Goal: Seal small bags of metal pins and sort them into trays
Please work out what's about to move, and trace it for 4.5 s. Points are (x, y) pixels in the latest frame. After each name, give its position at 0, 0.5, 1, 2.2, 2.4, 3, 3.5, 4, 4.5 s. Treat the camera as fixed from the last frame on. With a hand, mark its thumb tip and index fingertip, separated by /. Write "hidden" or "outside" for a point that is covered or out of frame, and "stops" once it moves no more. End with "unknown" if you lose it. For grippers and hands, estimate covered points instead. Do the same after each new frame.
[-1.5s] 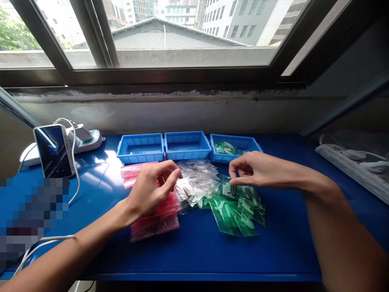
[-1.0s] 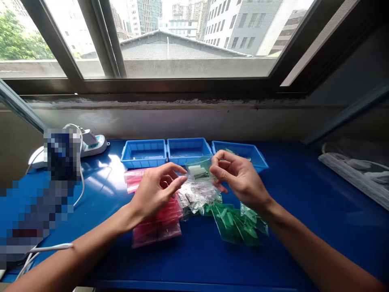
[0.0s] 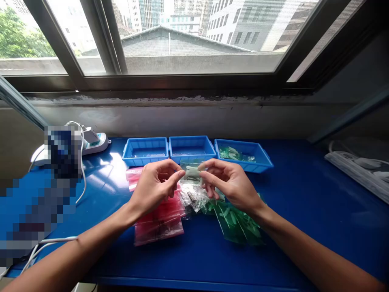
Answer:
green zip bag of metal pins: (191, 170) (194, 172) (195, 174) (194, 171) (195, 173) (233, 153) stops
green zip bag of metal pins: (251, 202) (251, 202) (251, 202) (251, 202) (251, 202) (251, 202) (251, 201) (240, 188) (201, 179)
left hand: (191, 173)/(184, 181) (184, 173)/(186, 169) (184, 174)/(186, 171) (183, 171)/(186, 167) (186, 173)/(185, 176) (186, 172)/(184, 188) (187, 173)/(185, 189) (189, 175)/(186, 191) (199, 193)/(192, 194)
right hand: (195, 177)/(198, 173) (202, 176)/(199, 172) (204, 176)/(198, 167) (206, 174)/(199, 162) (203, 175)/(198, 176) (243, 144)/(250, 153) (247, 205)/(249, 190) (235, 193)/(240, 185) (194, 185)/(206, 176)

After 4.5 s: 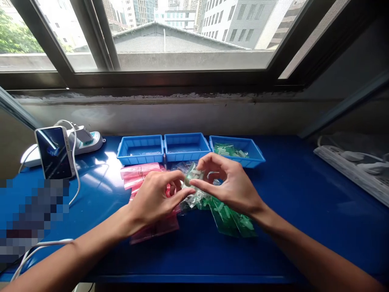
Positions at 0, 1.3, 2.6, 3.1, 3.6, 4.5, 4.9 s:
green zip bag of metal pins: (193, 175) (188, 168) (189, 170) (187, 167) (189, 172) (223, 150) (223, 150)
left hand: (194, 189)/(187, 191) (184, 171)/(180, 178) (184, 171)/(178, 185) (178, 170)/(181, 160) (183, 171)/(178, 183) (182, 172)/(181, 185) (183, 173)/(181, 185)
right hand: (188, 182)/(200, 172) (192, 174)/(194, 175) (194, 174)/(200, 182) (198, 171)/(192, 161) (194, 175)/(198, 183) (227, 210)/(228, 197) (224, 213)/(234, 202)

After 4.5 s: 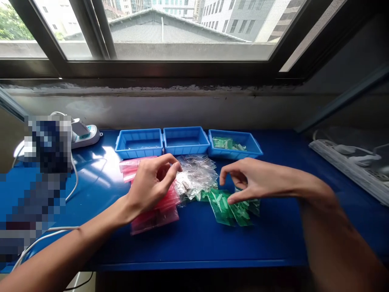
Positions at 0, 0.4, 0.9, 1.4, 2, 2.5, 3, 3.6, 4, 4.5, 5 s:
green zip bag of metal pins: (224, 207) (222, 206) (197, 165) (190, 164) (189, 165) (189, 164) (191, 163) (190, 167) (190, 163) (190, 164) (227, 133)
left hand: (182, 165)/(180, 177) (182, 165)/(181, 178) (190, 173)/(187, 175) (184, 167)/(180, 175) (184, 167)/(179, 176) (181, 168)/(181, 170) (177, 166)/(183, 159) (189, 167)/(175, 180) (183, 166)/(180, 169) (177, 164)/(181, 161) (179, 162)/(180, 175)
right hand: (224, 201)/(226, 189) (222, 204)/(231, 193) (196, 176)/(209, 172) (193, 168)/(200, 172) (191, 168)/(197, 172) (195, 168)/(192, 164) (202, 168)/(195, 159) (192, 169)/(205, 182) (198, 166)/(194, 165) (200, 166)/(196, 162) (232, 133)/(236, 147)

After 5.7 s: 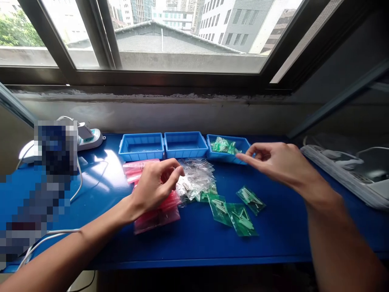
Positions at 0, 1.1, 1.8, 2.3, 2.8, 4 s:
green zip bag of metal pins: (250, 200) (183, 159) (186, 163) (188, 161) (188, 165) (187, 160)
left hand: (184, 168)/(182, 180) (185, 162)/(178, 171) (185, 166)/(180, 171) (179, 165)/(181, 161) (185, 166)/(180, 172) (179, 164)/(181, 160)
right hand: (235, 156)/(248, 165) (182, 166)/(196, 168) (188, 167)/(188, 168) (196, 166)/(190, 156) (192, 165)/(193, 172) (196, 164)/(190, 156)

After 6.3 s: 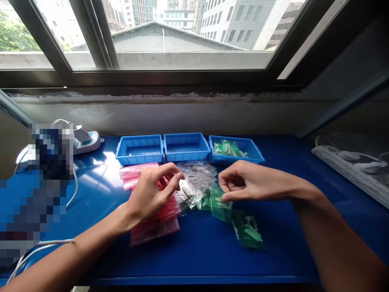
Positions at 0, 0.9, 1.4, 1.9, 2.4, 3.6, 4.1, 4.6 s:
green zip bag of metal pins: (221, 204) (188, 169) (187, 169) (187, 169) (189, 170) (187, 166) (192, 171) (207, 162)
left hand: (184, 175)/(184, 183) (185, 170)/(182, 180) (182, 172)/(182, 179) (176, 170)/(183, 161) (179, 171)/(183, 168) (176, 168)/(180, 156) (182, 170)/(178, 184) (180, 170)/(180, 188)
right hand: (219, 204)/(237, 200) (192, 177)/(197, 173) (191, 175)/(193, 174) (200, 173)/(194, 165) (200, 172)/(197, 170) (201, 169)/(193, 159) (203, 164)/(207, 176) unknown

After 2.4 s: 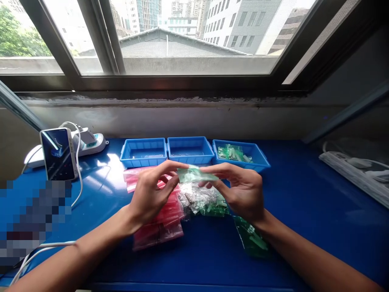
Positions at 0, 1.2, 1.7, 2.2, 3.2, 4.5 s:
green zip bag of metal pins: (194, 174) (192, 170) (197, 175) (212, 167) (235, 153) (235, 153)
green zip bag of metal pins: (215, 208) (215, 208) (215, 208) (215, 208) (215, 208) (200, 183)
left hand: (183, 175)/(188, 172) (180, 172)/(185, 159) (186, 174)/(182, 188) (184, 174)/(184, 192) (187, 178)/(185, 194) (190, 180)/(188, 188)
right hand: (204, 177)/(201, 174) (205, 174)/(197, 164) (207, 168)/(211, 180) unknown

